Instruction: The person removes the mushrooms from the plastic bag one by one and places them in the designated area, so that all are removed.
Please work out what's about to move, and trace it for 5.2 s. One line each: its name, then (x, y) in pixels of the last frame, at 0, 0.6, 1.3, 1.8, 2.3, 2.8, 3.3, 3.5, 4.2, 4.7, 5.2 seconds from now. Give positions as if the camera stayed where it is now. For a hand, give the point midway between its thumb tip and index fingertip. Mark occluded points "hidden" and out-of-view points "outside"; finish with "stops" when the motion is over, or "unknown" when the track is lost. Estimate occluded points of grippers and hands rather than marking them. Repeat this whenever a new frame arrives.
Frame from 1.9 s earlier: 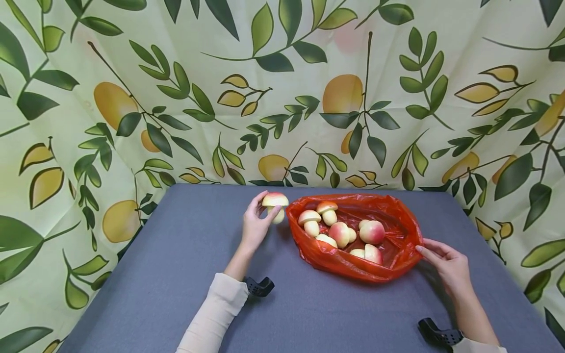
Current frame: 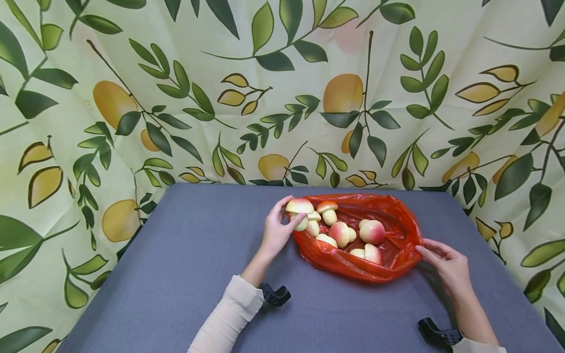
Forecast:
red and cream mushroom: (299, 211) (307, 211) (317, 215) (324, 217) (330, 219) (343, 219) (350, 220) (351, 222) (358, 237) (359, 245) (359, 245)
left hand: (301, 206) (309, 207) (319, 211) (327, 213) (334, 214) (346, 215) (353, 216) (356, 218) (366, 224) (350, 223) (332, 227)

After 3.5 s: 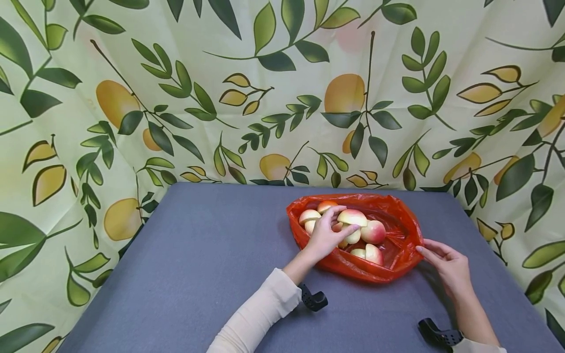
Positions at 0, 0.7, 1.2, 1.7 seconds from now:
red and cream mushroom: (352, 222) (359, 237) (359, 245) (359, 245)
left hand: (356, 218) (367, 224) (351, 223) (333, 226)

